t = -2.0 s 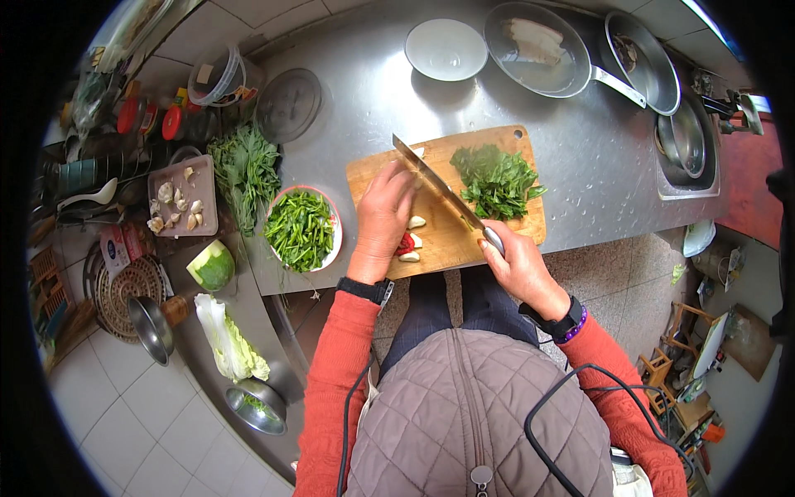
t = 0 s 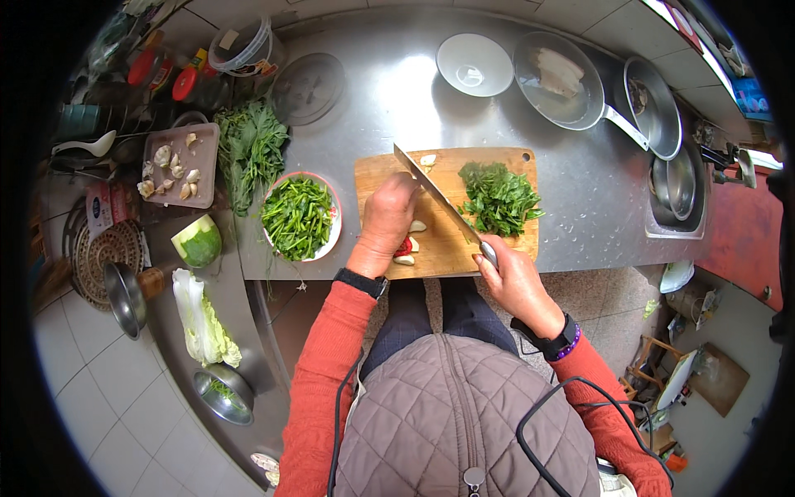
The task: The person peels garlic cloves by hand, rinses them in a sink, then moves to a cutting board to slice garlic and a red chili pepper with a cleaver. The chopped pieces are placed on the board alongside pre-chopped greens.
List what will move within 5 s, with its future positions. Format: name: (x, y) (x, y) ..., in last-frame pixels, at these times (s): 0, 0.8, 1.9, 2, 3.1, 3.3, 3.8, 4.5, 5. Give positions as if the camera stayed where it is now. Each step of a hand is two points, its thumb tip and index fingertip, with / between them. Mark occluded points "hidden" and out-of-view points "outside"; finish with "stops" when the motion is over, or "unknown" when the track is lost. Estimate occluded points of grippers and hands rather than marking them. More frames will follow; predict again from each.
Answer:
steel cleaver: (440, 199) (433, 195) (433, 196) (433, 193) (432, 197) (437, 204) (440, 213) (433, 222) (442, 219)
left hand: (410, 191)/(417, 185) (408, 192)/(410, 187) (404, 194)/(408, 191) (407, 192)/(412, 187) (373, 166)/(374, 157) (403, 192)/(409, 182) (419, 188)/(423, 184) (398, 164)/(402, 159) (412, 170)/(417, 164)
right hand: (476, 259)/(478, 239) (469, 253)/(472, 235) (476, 247)/(477, 230) (476, 249)/(478, 232) (476, 259)/(480, 228) (477, 260)/(477, 226) (480, 255)/(472, 226) (490, 268)/(481, 236) (497, 265)/(490, 236)

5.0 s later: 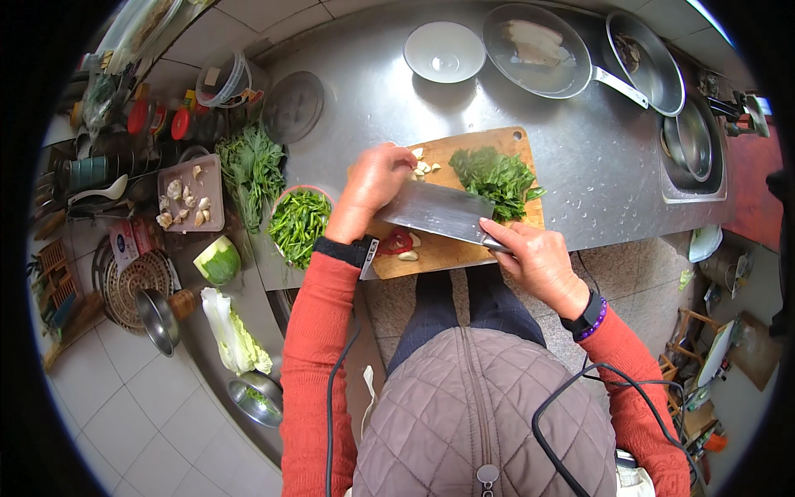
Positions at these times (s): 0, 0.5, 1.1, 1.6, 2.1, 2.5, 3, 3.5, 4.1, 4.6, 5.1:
steel cleaver: (437, 211) (440, 194) (438, 206) (430, 207) (434, 183) (417, 184) (417, 190) (414, 188) (419, 182) (533, 172) (709, 271)
peeled garlic clove: (415, 240) (415, 240) hidden hidden (394, 175) (392, 174) (390, 176) stops
left hand: (404, 167)/(409, 160) (390, 217)/(388, 207) (413, 243)/(415, 232) (422, 235)/(419, 230) (391, 170)/(390, 166) (385, 181)/(384, 174) (378, 183)/(377, 176) (366, 252)/(361, 252) (353, 234)/(352, 233) (457, 197)/(473, 195) (684, 218)/(680, 221)
right hand: (500, 251)/(487, 222) (498, 256)/(493, 229) (490, 262)/(484, 236) (482, 263)/(477, 238) (485, 241)/(481, 217) (471, 239)/(465, 213) (471, 244)/(465, 218) (468, 242)/(463, 217) (470, 240)/(465, 216) (556, 282)/(553, 251) (685, 321)/(682, 309)

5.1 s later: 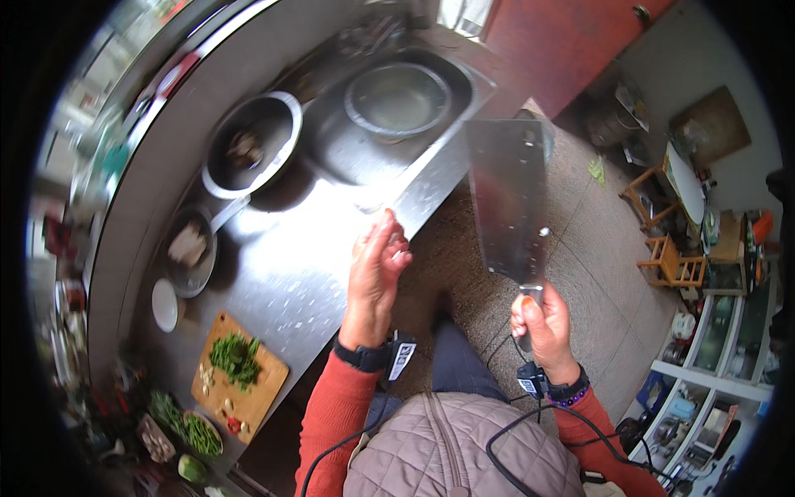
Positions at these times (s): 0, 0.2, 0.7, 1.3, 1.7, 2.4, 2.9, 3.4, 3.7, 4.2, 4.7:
steel cleaver: (509, 201) (595, 204) (600, 223) (573, 211) (318, 274) (217, 390) (198, 381) (209, 394) (205, 391) (207, 396) (213, 393)
peeled garlic clove: (229, 404) (229, 404) (229, 404) (229, 404) (229, 404) (224, 407) (195, 404) (202, 402) (209, 405) (221, 413) (221, 413)
left hand: (384, 214)/(390, 219) (486, 153)/(482, 162) (511, 161)/(488, 155) (506, 176)/(505, 172) (299, 333)/(303, 328) (229, 409)/(225, 404) (204, 403)/(200, 399) (212, 401)/(208, 398) (219, 401)/(213, 395) (208, 397)/(206, 391) (210, 395)/(209, 390)
right hand: (523, 302)/(516, 286) (587, 281)/(580, 275) (591, 281)/(585, 281) (571, 277)/(567, 269) (405, 343)/(389, 312) (260, 420)/(252, 401) (238, 413)/(228, 395) (246, 420)/(237, 402) (243, 417)/(234, 399) (243, 417)/(233, 402) (247, 412)/(239, 397)

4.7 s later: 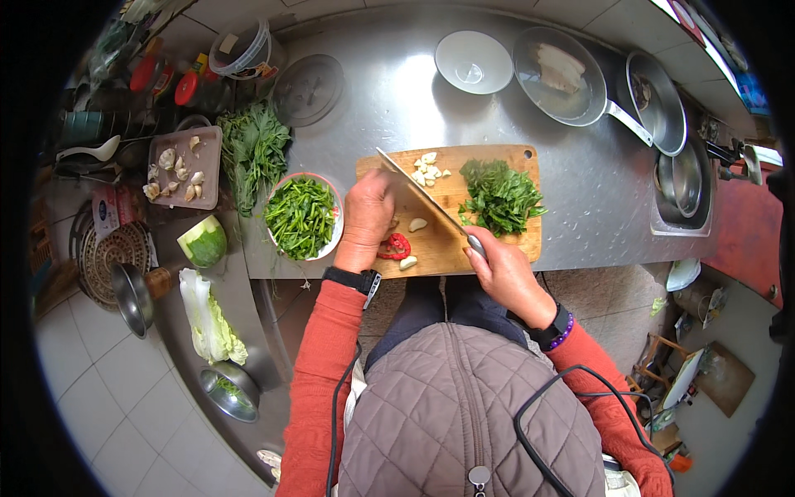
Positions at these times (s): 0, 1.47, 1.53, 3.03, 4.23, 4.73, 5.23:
steel cleaver: (424, 195) (421, 195) (421, 195) (445, 217) (469, 181) (466, 180) (461, 181)
left hand: (388, 186)/(393, 180) (391, 186)/(393, 184) (390, 187)/(390, 184) (417, 180)/(416, 177) (417, 175)/(412, 157) (407, 229)/(408, 219) (419, 263)/(427, 254)
right hand: (469, 253)/(466, 230) (470, 250)/(468, 231) (467, 250)/(467, 230) (483, 263)/(476, 233) (501, 257)/(501, 230) stops

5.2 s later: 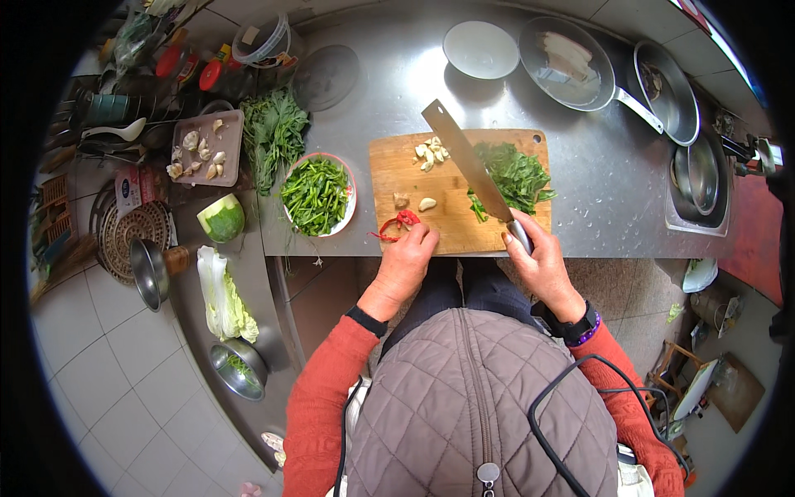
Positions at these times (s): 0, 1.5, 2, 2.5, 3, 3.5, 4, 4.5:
steel cleaver: (467, 162) (484, 158) (477, 162) (488, 152) (473, 161) (475, 161) (473, 156) (479, 161)
curled red chili pepper: (399, 225) (404, 225) (438, 226) stops
peeled garlic clove: hidden (408, 224) hidden hidden hidden hidden hidden (435, 194)
left hand: (427, 246)/(435, 237) (410, 235)/(397, 213) (434, 227)/(427, 211) (407, 225)/(408, 211) (401, 194)/(391, 182) (405, 202)/(393, 180) (421, 204)/(416, 190) (436, 203)/(434, 188)
right hand: (504, 238)/(507, 210) (523, 232)/(521, 213) (521, 231)/(519, 212) (531, 220)/(527, 200) (522, 226)/(519, 203) (526, 226)/(522, 205) (518, 224)/(518, 203) (517, 234)/(519, 211)

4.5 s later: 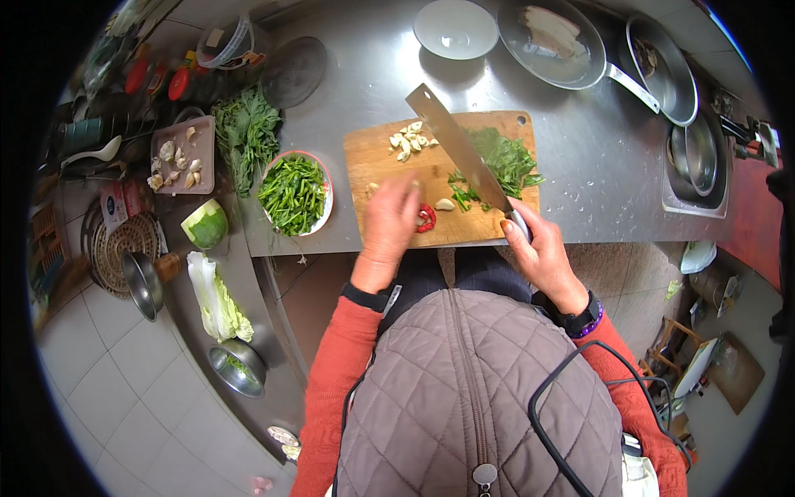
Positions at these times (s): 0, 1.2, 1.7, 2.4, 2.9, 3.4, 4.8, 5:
steel cleaver: (458, 148) (456, 145) (459, 141) (445, 145) (442, 146) (509, 114) (474, 120) (461, 122)
curled red chili pepper: (424, 219) (424, 219) (424, 219) (406, 208) (412, 204) (424, 208) stops
peeled garlic clove: (445, 204) (445, 204) (437, 209) (427, 217) (429, 216) (424, 182) (399, 207) (260, 196)
peeled garlic clove: (415, 184) (401, 176) hidden hidden hidden hidden hidden (279, 187)
left hand: (417, 193)/(413, 177) (441, 208)/(441, 194) (416, 182)/(415, 178) (426, 222)/(427, 211) (423, 224)/(425, 210) (429, 186)/(427, 177) (414, 211)/(406, 205) (279, 191)/(273, 191)
right hand: (502, 225)/(504, 199) (503, 218)/(502, 195) (506, 210)/(503, 187) (497, 212)/(495, 190) (497, 213)/(495, 189) (544, 196)/(542, 172) (518, 189)/(510, 172) (507, 189)/(501, 172)

